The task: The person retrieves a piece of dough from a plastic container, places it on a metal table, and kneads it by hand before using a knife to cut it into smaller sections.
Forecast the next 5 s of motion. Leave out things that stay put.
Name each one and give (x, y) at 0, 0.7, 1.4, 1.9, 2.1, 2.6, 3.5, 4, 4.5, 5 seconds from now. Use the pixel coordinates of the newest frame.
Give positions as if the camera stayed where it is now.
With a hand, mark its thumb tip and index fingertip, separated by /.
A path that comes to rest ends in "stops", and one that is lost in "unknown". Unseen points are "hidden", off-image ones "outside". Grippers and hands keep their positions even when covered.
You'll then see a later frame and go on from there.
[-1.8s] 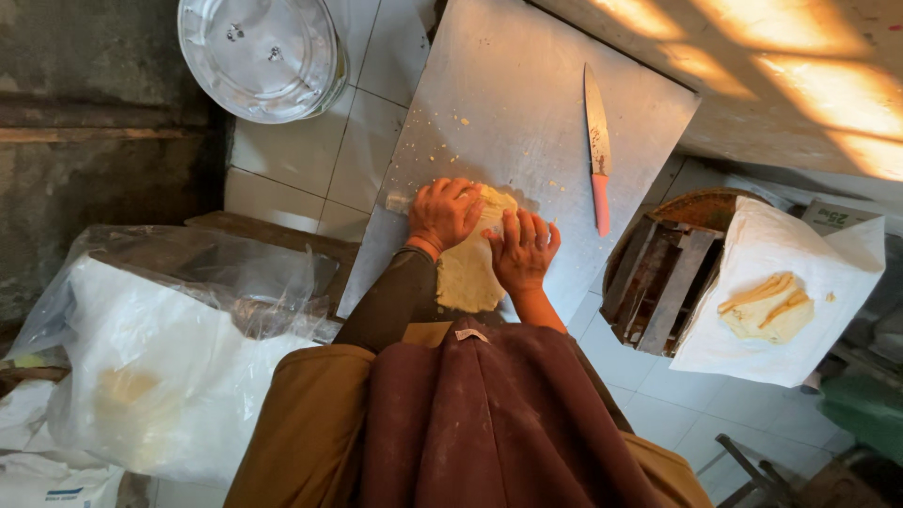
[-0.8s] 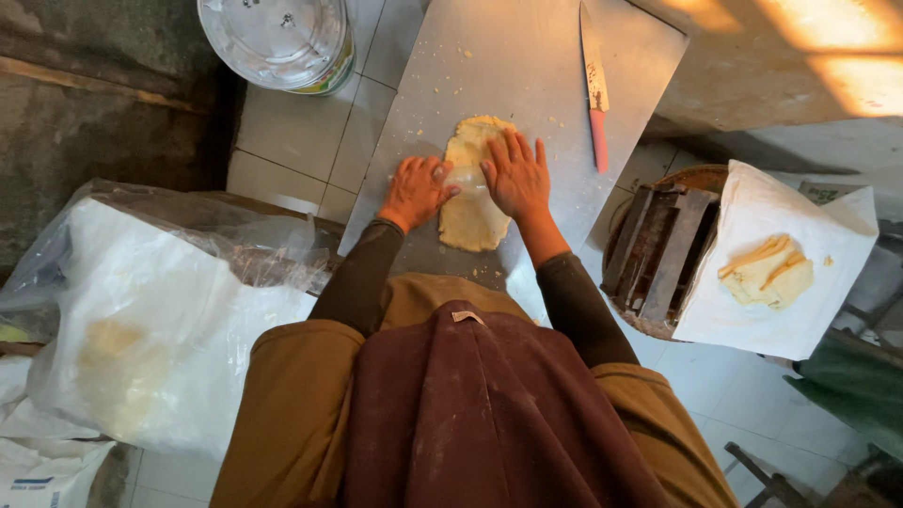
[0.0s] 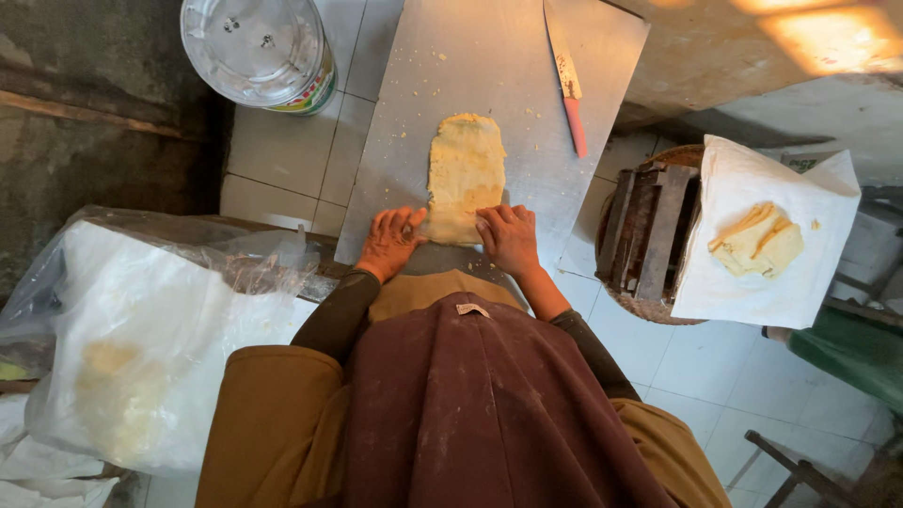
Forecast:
clear glass bottle: (454, 230) (448, 216) (448, 213) (439, 245) (439, 245) (441, 235) (441, 177) (440, 201) (446, 155) (446, 177)
left hand: (422, 241)/(423, 210) (426, 236)/(419, 202) (433, 231)/(422, 199) (415, 258)/(407, 229) (414, 256)/(405, 220) (420, 250)/(411, 215) (428, 171)/(407, 173) (432, 216)/(431, 187) (434, 135)/(426, 143) (432, 183)/(425, 162)
right hand: (477, 228)/(479, 209) (479, 233)/(488, 213) (474, 217)/(490, 195) (468, 262)/(477, 232) (462, 262)/(475, 230) (470, 257)/(478, 225) (476, 154)/(487, 163) (471, 214)/(481, 190) (476, 127)/(485, 134) (475, 179)/(481, 165)

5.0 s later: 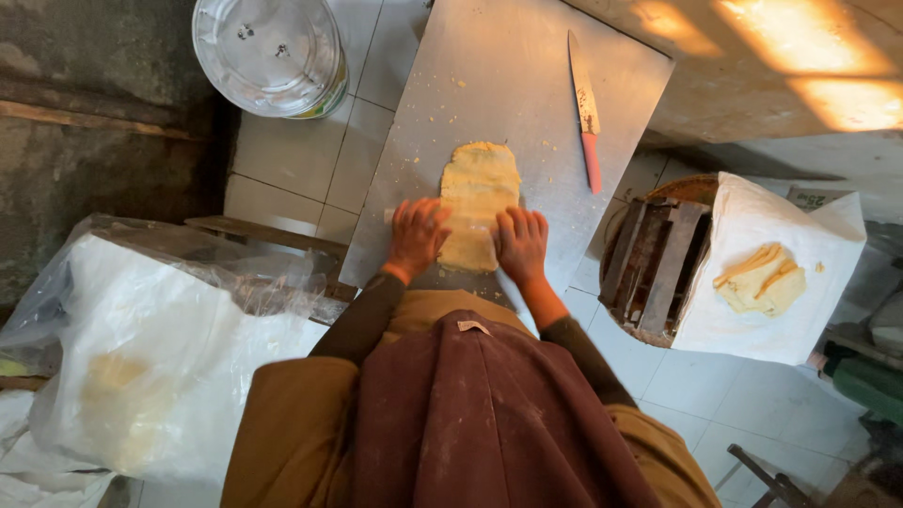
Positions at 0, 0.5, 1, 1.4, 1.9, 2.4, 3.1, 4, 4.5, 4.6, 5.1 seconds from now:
clear glass bottle: (466, 223) (468, 192) (468, 167) (467, 201) (468, 145) (462, 140) (463, 117) (449, 119) (568, 125) (573, 126) (579, 125)
left hand: (451, 227)/(445, 206) (449, 182)/(442, 185) (448, 145)/(440, 156) (452, 206)/(444, 189) (449, 105)/(440, 121) (437, 114)/(432, 103) (453, 184)/(445, 155) (450, 186)/(445, 160) (453, 184)/(443, 154) (453, 184)/(440, 152) (462, 159)/(449, 151)
right hand: (495, 227)/(503, 214) (499, 180)/(511, 189) (501, 140)/(513, 152) (492, 199)/(503, 191) (506, 107)/(515, 122) (455, 176)/(476, 141) (486, 166)/(501, 126) (477, 166)/(487, 122) (536, 140)/(566, 119) (539, 146)/(564, 127) (532, 175)/(550, 164)

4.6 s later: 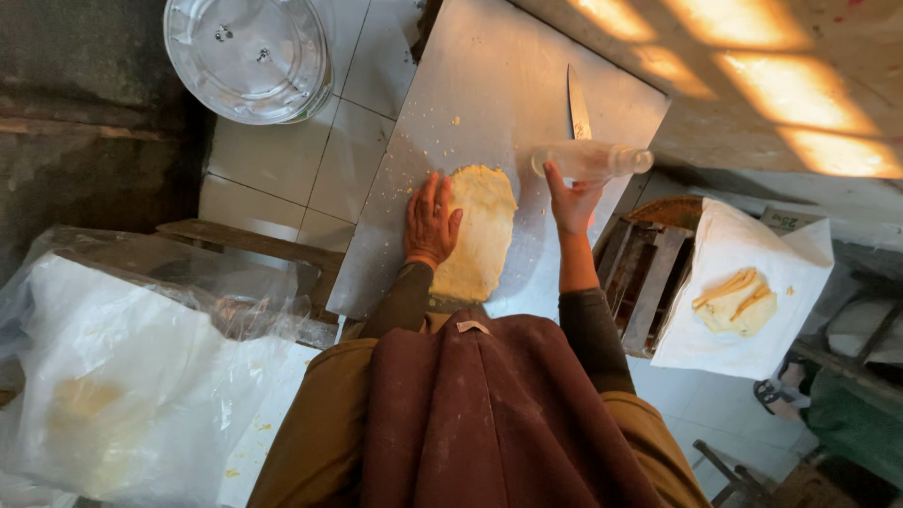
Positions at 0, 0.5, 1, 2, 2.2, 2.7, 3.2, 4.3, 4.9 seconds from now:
flattened yellow dough slab: (476, 233) (480, 230) (483, 235) (485, 249) (480, 239) (481, 237) (471, 244) (480, 237) (474, 242)
left hand: (459, 210)/(446, 177) (467, 178)/(452, 168) (484, 212)/(470, 188) (437, 318)/(450, 285) (423, 290)/(421, 263) (438, 221)/(434, 199) (457, 193)/(452, 170) (473, 206)/(470, 176) (434, 197)/(444, 182)
right hand: (549, 170)/(575, 152) (539, 199)/(558, 186) (501, 209)/(523, 200) (505, 315)/(500, 298) (527, 299)/(529, 279) (525, 219)/(537, 200) (492, 194)/(492, 169) (492, 196)/(501, 163) (537, 197)/(527, 189)

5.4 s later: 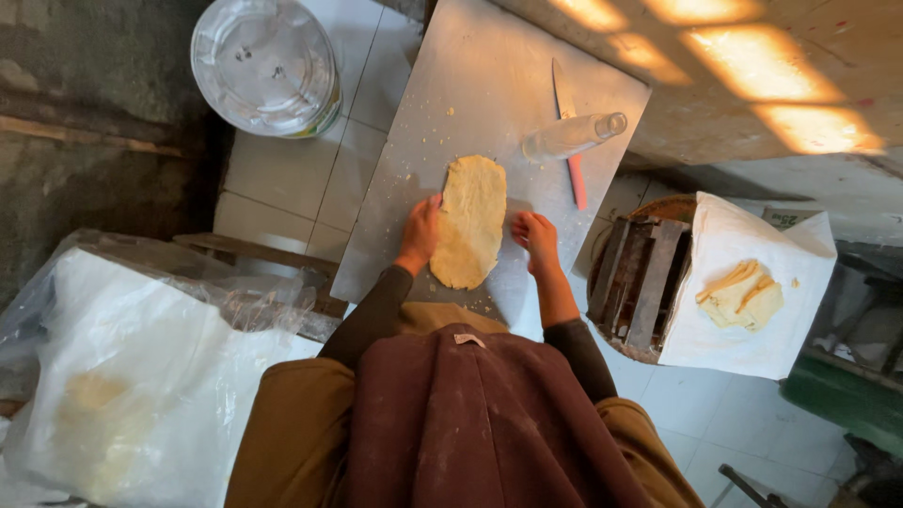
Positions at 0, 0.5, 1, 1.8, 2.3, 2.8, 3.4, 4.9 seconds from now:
clear glass bottle: (571, 137) (571, 137) (571, 137) (571, 137) (571, 137) (571, 137) (571, 137) (431, 293)
left hand: (431, 201)/(440, 199) (431, 226)/(431, 237) (444, 256)/(441, 240) (453, 272)/(452, 270) (450, 271)/(450, 270) (448, 282)/(449, 265) (427, 294)/(445, 277) (421, 295)/(424, 270)
right hand: (525, 213)/(517, 216) (502, 254)/(496, 256) (494, 261)/(498, 252) (459, 273)/(469, 271) (460, 281)/(466, 275) (467, 298)/(457, 272) (467, 296)/(455, 270) (447, 305)/(455, 269)

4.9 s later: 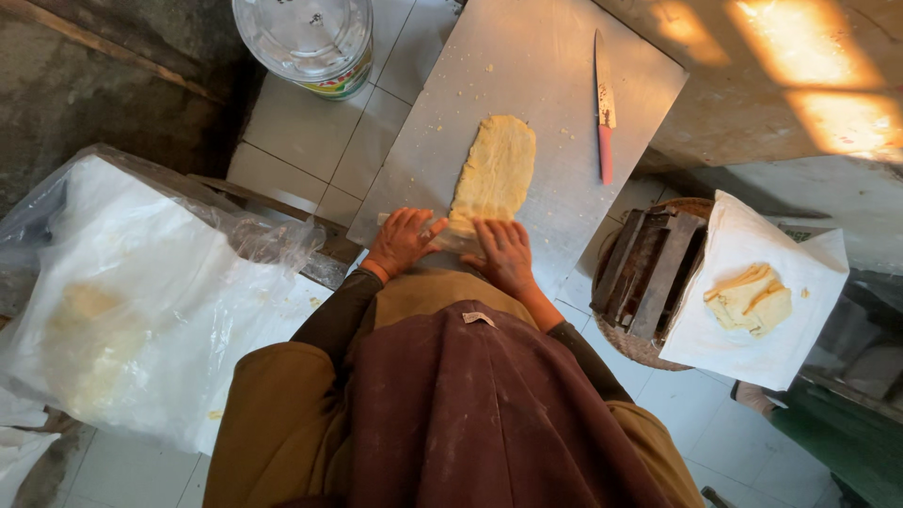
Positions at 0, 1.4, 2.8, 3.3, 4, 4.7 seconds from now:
clear glass bottle: (454, 237) (474, 196) (496, 138) (506, 96) (506, 105) (496, 139)
left hand: (438, 248)/(447, 220) (462, 210)/(466, 184) (487, 120)/(480, 114) (499, 46)/(488, 62) (501, 62)/(489, 78) (492, 129)/(481, 114)
right hand: (465, 257)/(480, 220) (499, 215)/(514, 195) (532, 128)/(535, 139) (551, 50)/(558, 62) (548, 67)/(559, 60) (525, 87)/(553, 55)

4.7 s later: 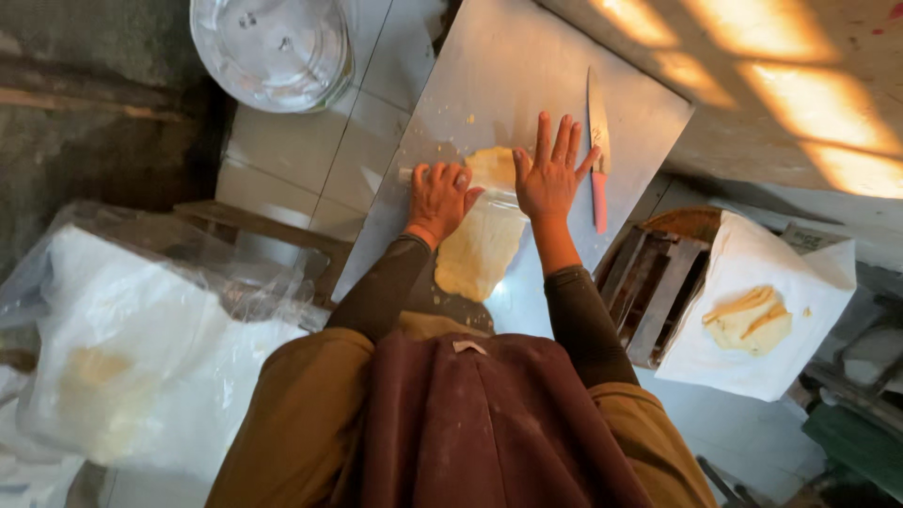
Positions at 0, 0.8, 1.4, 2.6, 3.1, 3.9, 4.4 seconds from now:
clear glass bottle: (487, 193) (476, 249) (472, 289) (428, 273) (440, 280) (471, 207) (462, 240)
left hand: (482, 189)/(469, 172) (462, 262)/(463, 227) (457, 303)/(468, 276) (432, 293)/(410, 267) (431, 294)/(426, 257) (451, 171)/(441, 184) (445, 230)/(439, 210)
right hand: (516, 141)/(545, 106) (522, 208)/(544, 182) (491, 298)/(508, 271) (444, 238)/(453, 235) (468, 286)/(480, 265) (501, 198)/(511, 208) (492, 244)/(506, 230)

